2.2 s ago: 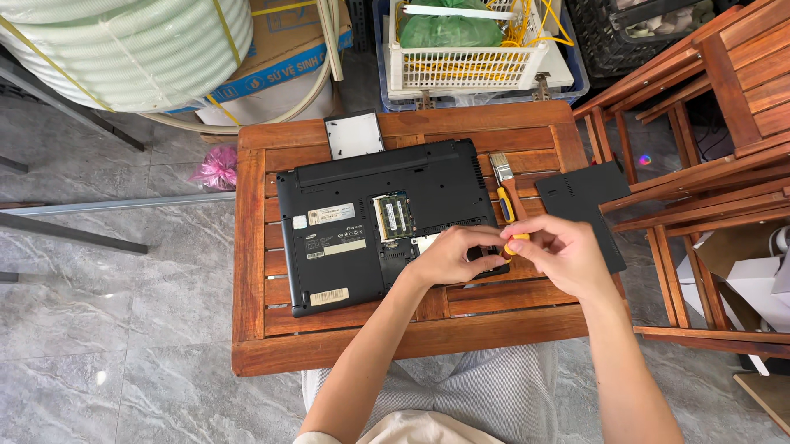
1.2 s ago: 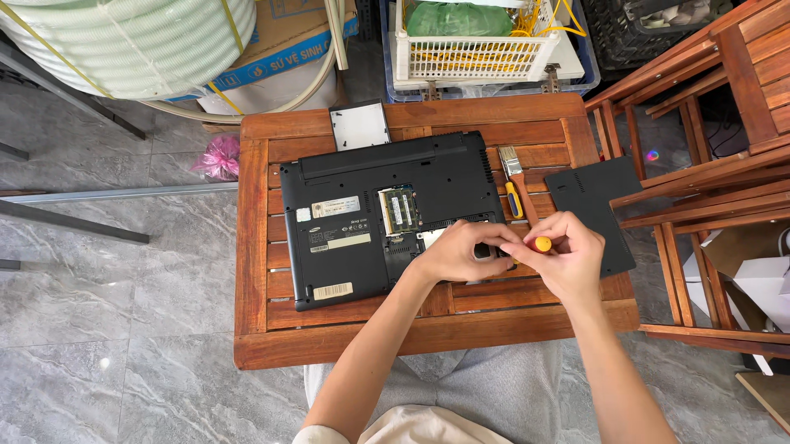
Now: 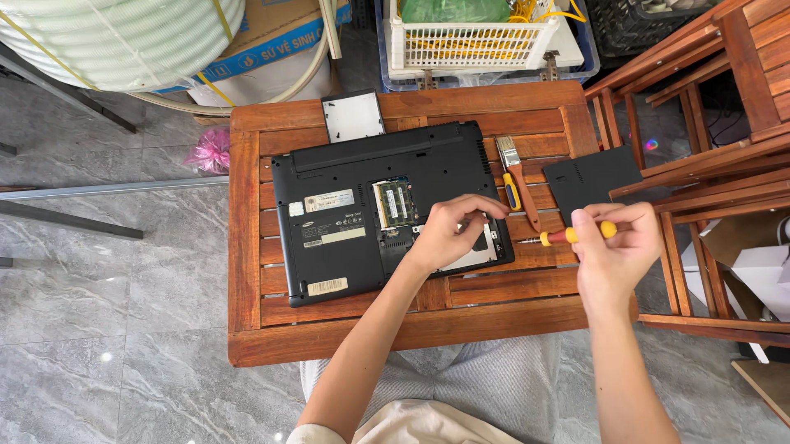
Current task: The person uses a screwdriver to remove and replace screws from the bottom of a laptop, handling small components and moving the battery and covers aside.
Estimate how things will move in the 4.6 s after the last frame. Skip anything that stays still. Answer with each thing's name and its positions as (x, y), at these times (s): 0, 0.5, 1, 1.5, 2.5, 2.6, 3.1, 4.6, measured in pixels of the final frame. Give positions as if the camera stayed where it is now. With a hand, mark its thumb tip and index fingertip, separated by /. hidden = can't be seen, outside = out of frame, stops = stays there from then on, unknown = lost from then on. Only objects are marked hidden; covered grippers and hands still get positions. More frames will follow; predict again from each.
red and yellow screwdriver: (565, 236) (541, 244) (531, 216) (516, 231) (518, 230) (517, 231) (516, 224) (519, 222)
left hand: (476, 216)/(499, 218) (474, 221)/(496, 232) (276, 249)/(261, 236) (290, 274)/(284, 261) (299, 272)/(283, 256) (301, 275)/(283, 257) (300, 273)/(283, 255) (302, 275)/(286, 262)
right hand: (575, 211)/(601, 225) (535, 223)/(560, 231) (537, 226)/(542, 205) (518, 246)/(515, 227) (515, 242)/(524, 226) (514, 242)/(524, 226) (504, 245)/(516, 229) (515, 237)/(515, 228)

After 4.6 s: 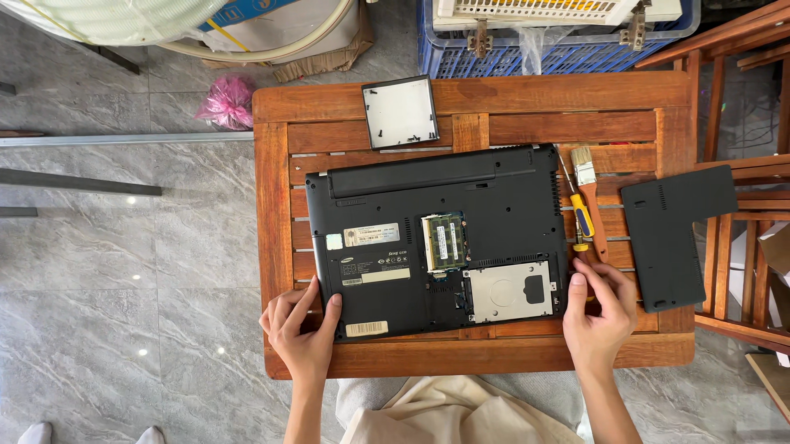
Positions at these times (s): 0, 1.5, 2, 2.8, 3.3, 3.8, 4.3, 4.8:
red and yellow screwdriver: (583, 257) (598, 276) (586, 280) (575, 279) (547, 276) (511, 272) (508, 281) (515, 289)
tiny black screw: hidden hidden hidden hidden (413, 123) (450, 255) (487, 317) (487, 307)
left hand: (336, 294)/(319, 281) (381, 131)/(389, 125) (396, 134)/(393, 149) (385, 124)/(385, 124) (408, 130)/(409, 121) (441, 255)/(445, 235) (480, 301)/(487, 302) (479, 297)/(491, 297)
right hand: (576, 273)/(577, 261) (621, 277)/(613, 269) (604, 277)/(601, 273) (586, 284)/(585, 276) unknown

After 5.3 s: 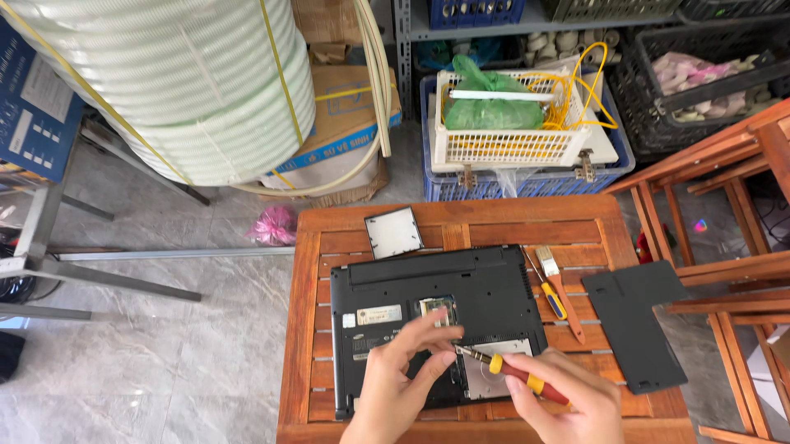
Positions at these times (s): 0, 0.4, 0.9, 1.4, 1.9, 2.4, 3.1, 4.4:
red and yellow screwdriver: (509, 370) (507, 373) (478, 354) (470, 354) (465, 354) (458, 351) (450, 354) (443, 354)
tiny black screw: (454, 347) (458, 361) (435, 355) (431, 353) hidden hidden hidden hidden
left hand: (452, 355)/(443, 309) (401, 346)/(411, 335) (395, 353)/(403, 349) (395, 353)/(403, 349) (394, 355)/(402, 351) (394, 357)/(403, 353) (415, 367)/(420, 363) (409, 363)/(413, 361)
right hand: (508, 372)/(502, 355) (505, 373)/(500, 366) (478, 358)/(469, 354) (467, 355)/(461, 352) (459, 354)/(456, 354) (455, 354)/(454, 356) (449, 358)/(456, 362) (443, 359)/(459, 369)

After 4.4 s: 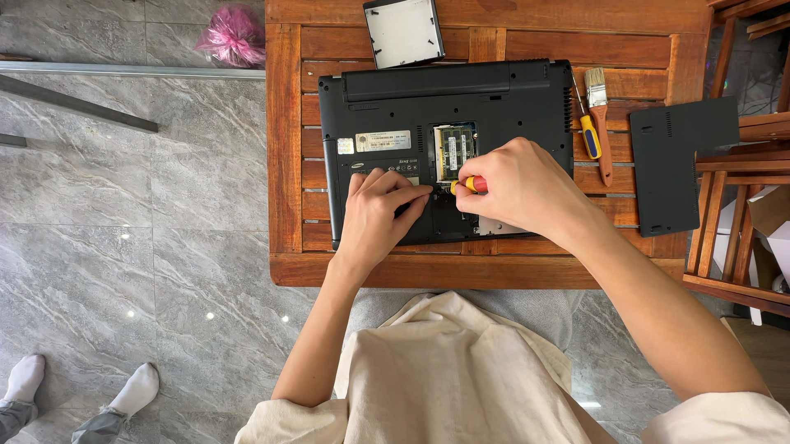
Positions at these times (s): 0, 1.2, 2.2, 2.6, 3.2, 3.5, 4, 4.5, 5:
red and yellow screwdriver: (467, 185) (458, 174) hidden hidden (451, 177) (447, 165) (446, 171) (451, 176) (450, 179)
left hand: (421, 195)/(426, 193) (445, 196)/(456, 176) (457, 198)/(455, 189) (470, 191)/(453, 194) (442, 184)/(448, 182) (455, 178)/(448, 172) (450, 184)/(437, 191) (443, 184)/(445, 181) (447, 185)/(441, 185)
right hand: (465, 191)/(484, 201) (450, 178)/(473, 184) (437, 191)/(451, 175) (434, 173)/(476, 187) (425, 187)/(463, 182) (438, 169)/(459, 167) (442, 175)/(457, 174) (432, 183)/(451, 177) (415, 184)/(462, 171)

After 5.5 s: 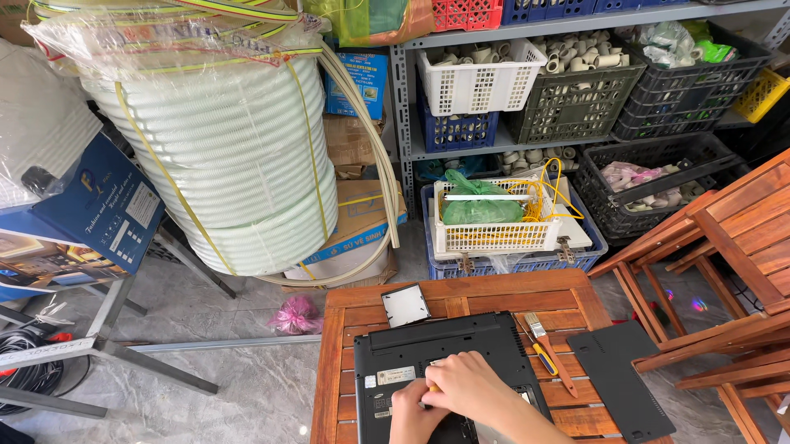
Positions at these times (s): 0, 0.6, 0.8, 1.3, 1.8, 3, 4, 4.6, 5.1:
red and yellow screwdriver: (433, 386) (434, 390) (439, 385) (438, 392) (434, 385) (473, 364) (480, 378) (490, 365) (489, 364)
left hand: (448, 397)/(437, 394) (442, 398)/(438, 397) (445, 396)/(438, 394) (445, 397)/(440, 382) (433, 400)/(434, 383) (402, 372)/(409, 359) (410, 306)/(413, 308) (439, 340)/(443, 334) (447, 347)/(455, 342)
right hand: (429, 388)/(445, 389) (431, 395)/(447, 392) (423, 381)/(452, 386) (443, 386)/(450, 388) (432, 391)/(446, 385) (471, 363)/(475, 359) (501, 375)/(495, 375) (508, 373)/(502, 358) (505, 373)/(499, 358)

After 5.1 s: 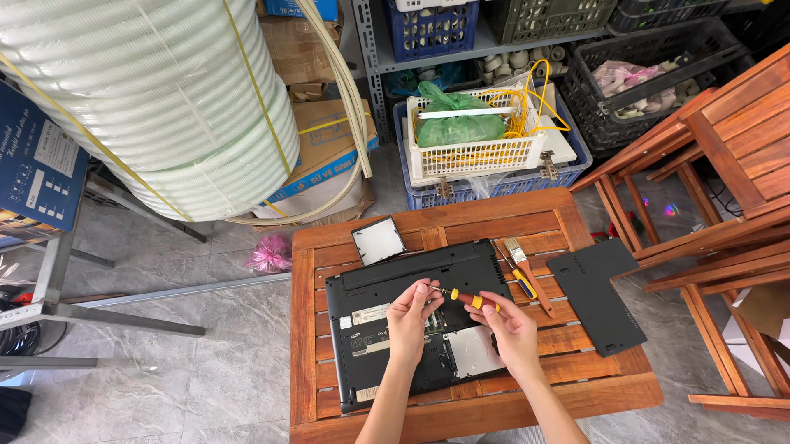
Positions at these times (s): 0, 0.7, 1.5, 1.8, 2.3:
red and yellow screwdriver: (468, 298) (468, 301) (467, 361) (473, 366) (475, 366)
left hand: (423, 286)/(431, 279) (429, 291)/(432, 278) (416, 341)/(423, 335) stops
right hand: (484, 306)/(478, 291) (484, 308)/(478, 294) (460, 355)/(457, 354) (468, 359)/(465, 359) (472, 360)/(469, 360)

